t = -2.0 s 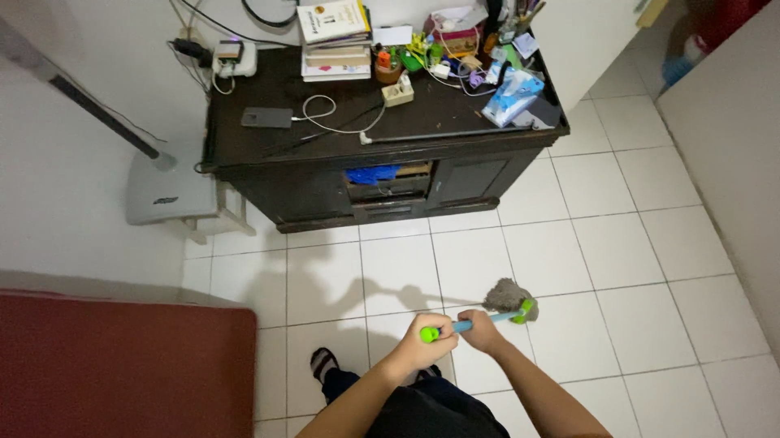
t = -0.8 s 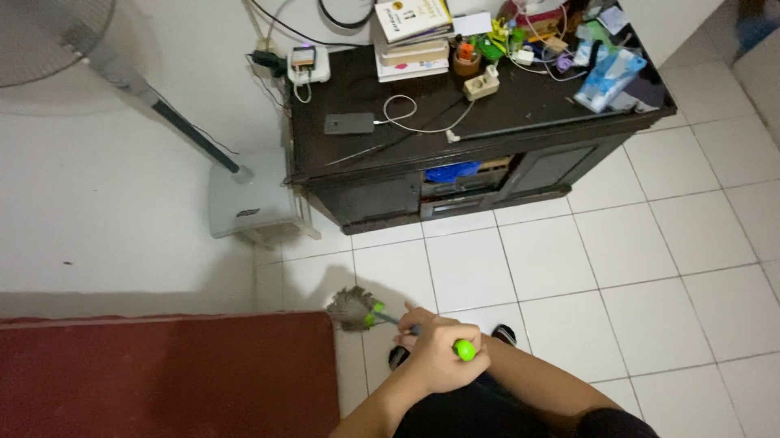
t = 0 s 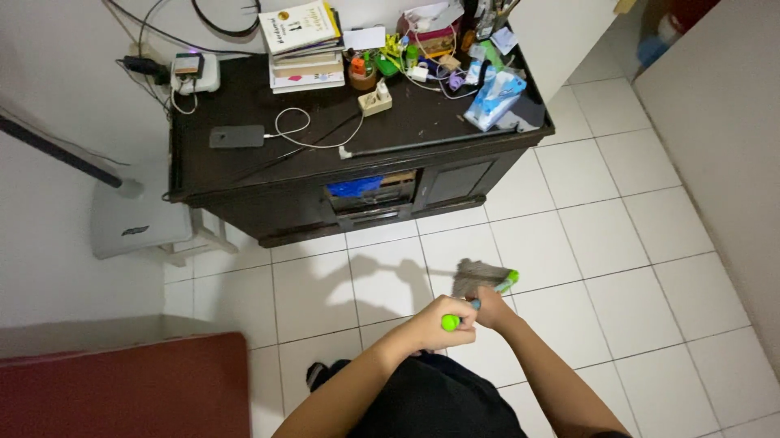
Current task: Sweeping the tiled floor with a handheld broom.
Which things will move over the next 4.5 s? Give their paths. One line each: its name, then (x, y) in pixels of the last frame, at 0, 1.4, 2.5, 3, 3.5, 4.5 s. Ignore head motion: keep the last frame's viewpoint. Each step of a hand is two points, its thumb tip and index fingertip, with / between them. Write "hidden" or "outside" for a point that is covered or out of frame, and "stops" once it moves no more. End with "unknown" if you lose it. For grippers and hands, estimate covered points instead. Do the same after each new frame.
grey string mop with blue and green handle: (490, 293) (150, 291) (443, 224) (422, 240) (236, 278) (317, 293)
left hand: (473, 336)/(452, 327) (222, 313)/(203, 319) (458, 293)/(432, 284) (402, 301)/(378, 301) (231, 324)/(203, 341) (367, 364)/(336, 367)
right hand: (461, 310)/(466, 305) (179, 326)/(198, 315) (429, 258)/(440, 264) (401, 277)/(416, 282) (242, 321)/(260, 315) (327, 330)/(338, 324)

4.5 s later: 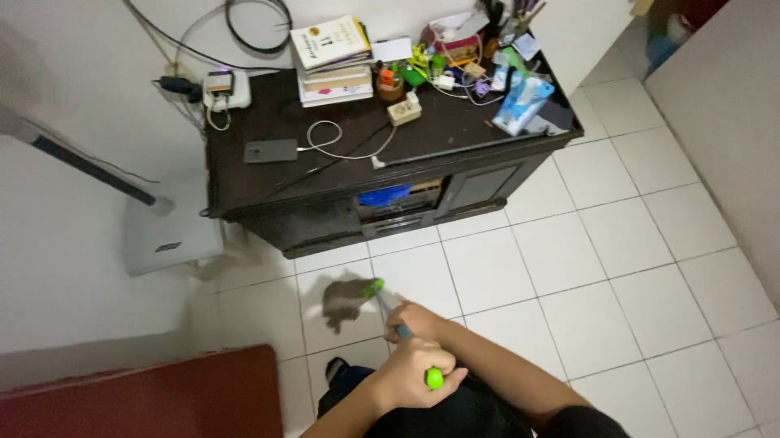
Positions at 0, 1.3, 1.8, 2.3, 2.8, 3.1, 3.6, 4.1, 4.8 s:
grey string mop with blue and green handle: (386, 302) (386, 344) (262, 413) (372, 409) (554, 385) (580, 386) (488, 417) outside outside
left hand: (464, 375)/(431, 378) (384, 415)/(358, 427) outside outside outside outside outside outside outside
right hand: (388, 339)/(399, 333) (370, 371)/(375, 364) (276, 436)/(285, 431) (383, 434)/(383, 433) (517, 407)/(522, 399) (536, 390)/(538, 389) (450, 432)/(458, 428) outside outside

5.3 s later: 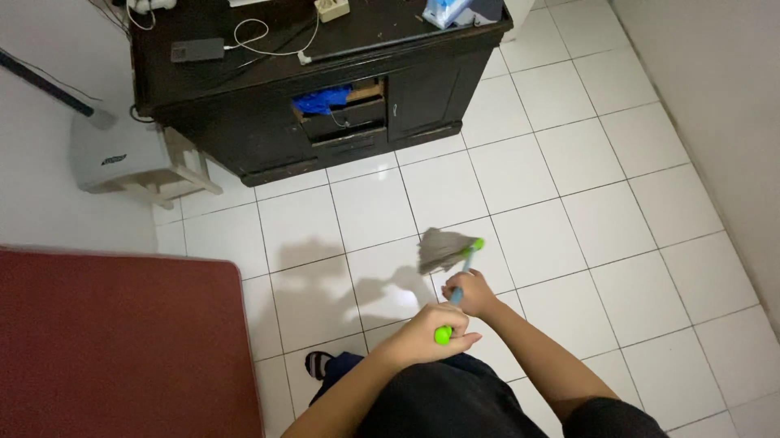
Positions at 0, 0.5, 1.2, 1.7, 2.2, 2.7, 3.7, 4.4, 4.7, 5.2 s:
grey string mop with blue and green handle: (467, 264) (434, 294) (202, 355) (262, 363) (439, 342) (472, 362) outside (423, 380) (505, 348) (468, 350)
left hand: (478, 340)/(446, 335) (408, 356)/(378, 356) (231, 424)/outside outside outside outside outside outside outside/(476, 428) (452, 426)/(428, 424)
right hand: (447, 306)/(455, 303) (403, 314)/(422, 320) (210, 382)/(237, 374) (286, 392)/(297, 389) (416, 365)/(432, 365) (444, 368)/(449, 359) outside (413, 391)/(423, 396) (473, 358)/(485, 357) (435, 356)/(441, 348)

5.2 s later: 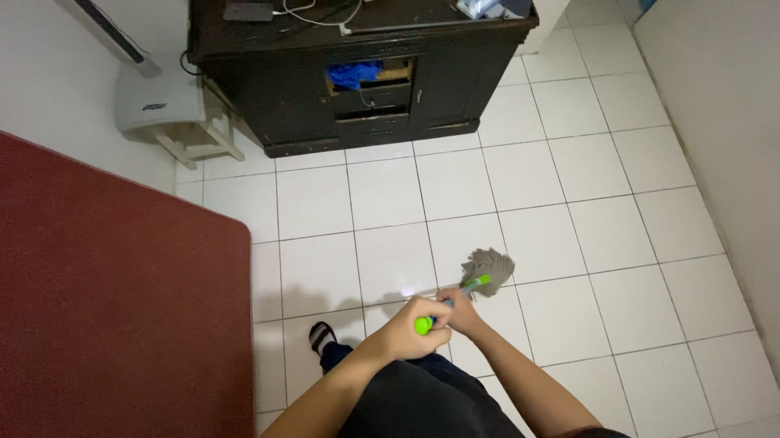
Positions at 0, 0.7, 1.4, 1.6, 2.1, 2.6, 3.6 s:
grey string mop with blue and green handle: (467, 288) (230, 287) (352, 268) (423, 260) (494, 252) (346, 232) (275, 231)
left hand: (447, 333)/(425, 328) (259, 293)/(234, 310) (395, 301)/(371, 307) (448, 293)/(420, 295) (462, 274)/(441, 274) (316, 254)/(290, 257) (342, 258)/(318, 264)
right hand: (434, 307)/(440, 301) (255, 321)/(267, 314) (357, 298)/(367, 299) (410, 279)/(409, 283) (460, 272)/(461, 272) (329, 270)/(332, 261) (288, 265)/(290, 256)

